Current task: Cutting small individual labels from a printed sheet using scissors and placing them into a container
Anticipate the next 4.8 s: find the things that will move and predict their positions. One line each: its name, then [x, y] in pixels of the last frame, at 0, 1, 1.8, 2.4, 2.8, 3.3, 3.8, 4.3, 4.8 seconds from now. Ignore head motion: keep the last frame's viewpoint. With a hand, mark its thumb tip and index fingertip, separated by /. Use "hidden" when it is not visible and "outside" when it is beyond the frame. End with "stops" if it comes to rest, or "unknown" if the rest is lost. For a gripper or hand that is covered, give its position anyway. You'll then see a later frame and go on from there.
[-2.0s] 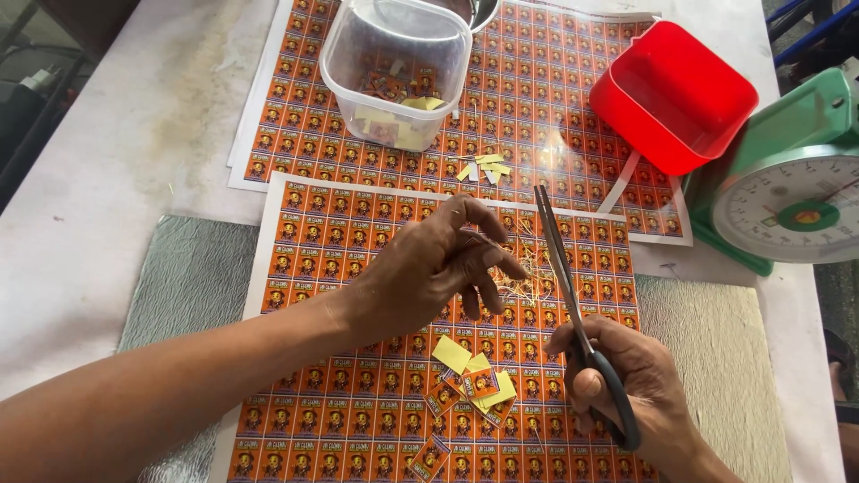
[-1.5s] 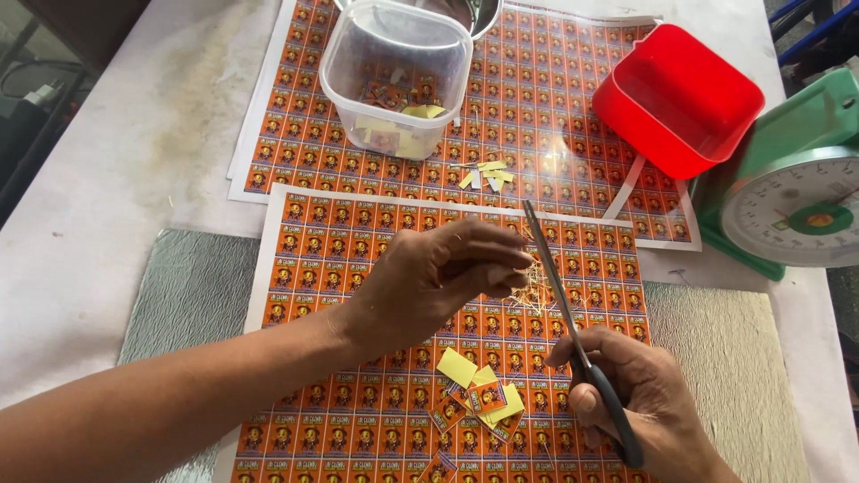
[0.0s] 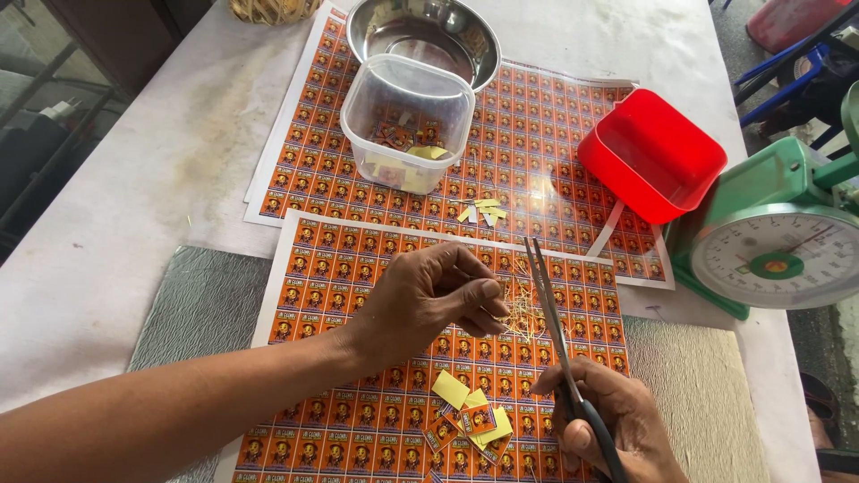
black-handled scissors: [569, 382] [552, 381] stops
small orange label with yellow backing: [494, 286] [509, 297] stops
left hand: [496, 291]/[493, 293] [507, 303]/[519, 326] [509, 305]/[522, 327] [507, 303]/[525, 326] stops
right hand: [568, 417]/[537, 394] [549, 424]/[525, 403] stops

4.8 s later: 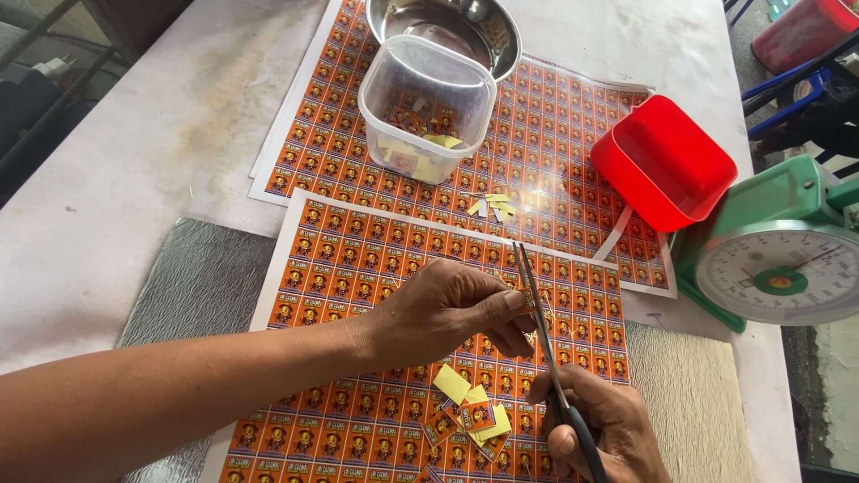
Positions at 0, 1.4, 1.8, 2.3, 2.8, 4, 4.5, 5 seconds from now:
small orange label with yellow backing: [523, 297] [522, 288] [506, 283] [506, 274] [514, 287] [521, 298] stops
left hand: [523, 302]/[538, 330] [519, 294]/[542, 300] [516, 306]/[524, 276] [513, 285]/[528, 300] [520, 302]/[529, 327] [526, 314]/[539, 348] stops

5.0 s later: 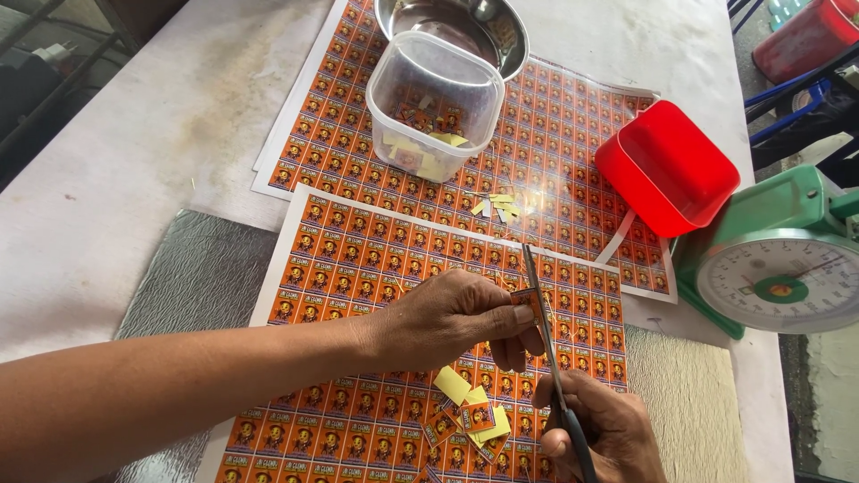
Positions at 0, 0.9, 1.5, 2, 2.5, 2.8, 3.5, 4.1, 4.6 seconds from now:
left hand: [531, 315]/[541, 351] [520, 299]/[524, 325] [528, 313]/[530, 333] [522, 307]/[531, 326] [529, 317]/[527, 336] stops

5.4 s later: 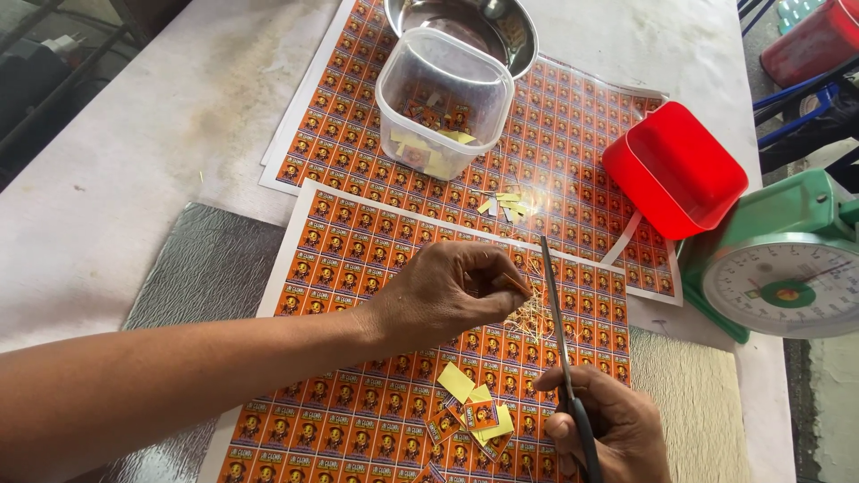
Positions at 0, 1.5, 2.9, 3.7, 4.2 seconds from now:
small orange label with yellow backing: [515, 284] [522, 278] [531, 244] [439, 90] hidden
left hand: [523, 298]/[528, 299] [525, 293]/[525, 301] [525, 263]/[543, 251] [438, 89]/[420, 80] [472, 181]/[412, 132]
right hand: [547, 407]/[538, 393] [541, 415]/[533, 392] [570, 412]/[543, 390] [559, 417]/[538, 397] [557, 415]/[538, 398]

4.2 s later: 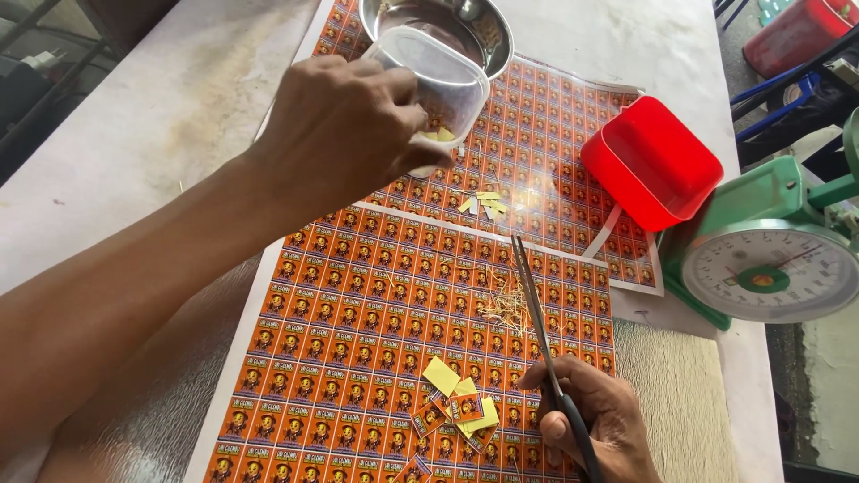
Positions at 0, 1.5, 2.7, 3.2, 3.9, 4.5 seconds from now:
clear plastic container: [421, 102] [408, 138] stops
small orange label with yellow backing: [440, 376] hidden [502, 296] [501, 287] [489, 284] [497, 277]
left hand: [452, 178]/[392, 133] [458, 356]/[434, 361] [511, 307]/[508, 316] [505, 307]/[515, 295] [496, 292]/[512, 292] [504, 293]/[510, 292]

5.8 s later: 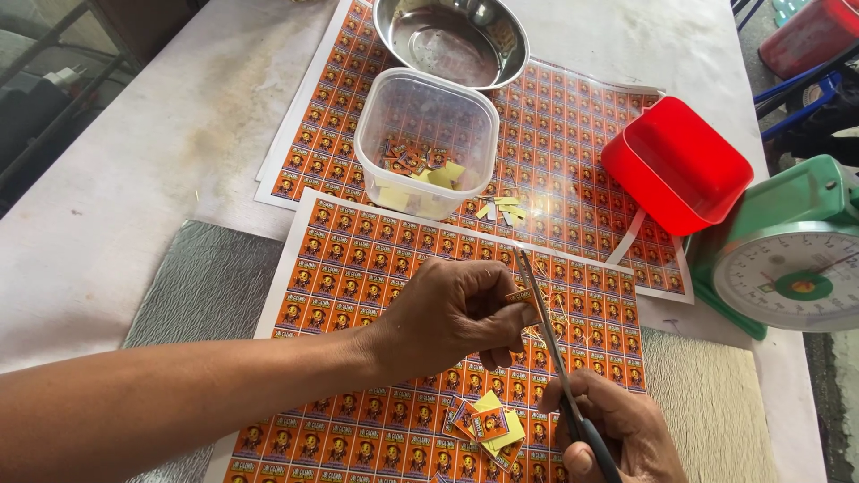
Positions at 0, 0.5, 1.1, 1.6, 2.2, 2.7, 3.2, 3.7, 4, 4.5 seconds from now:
black-handled scissors: [568, 390] [568, 390] [568, 392] [568, 391] [569, 393] [570, 393] [570, 393] [571, 394] [569, 392] [589, 388]
left hand: [534, 315]/[511, 330] [534, 316]/[515, 329] [534, 316]/[515, 329] [537, 323]/[512, 335] [537, 318]/[518, 339] [538, 318]/[521, 342] [536, 316]/[523, 344] [536, 318]/[524, 342] [536, 320]/[523, 342] [527, 306]/[533, 310]

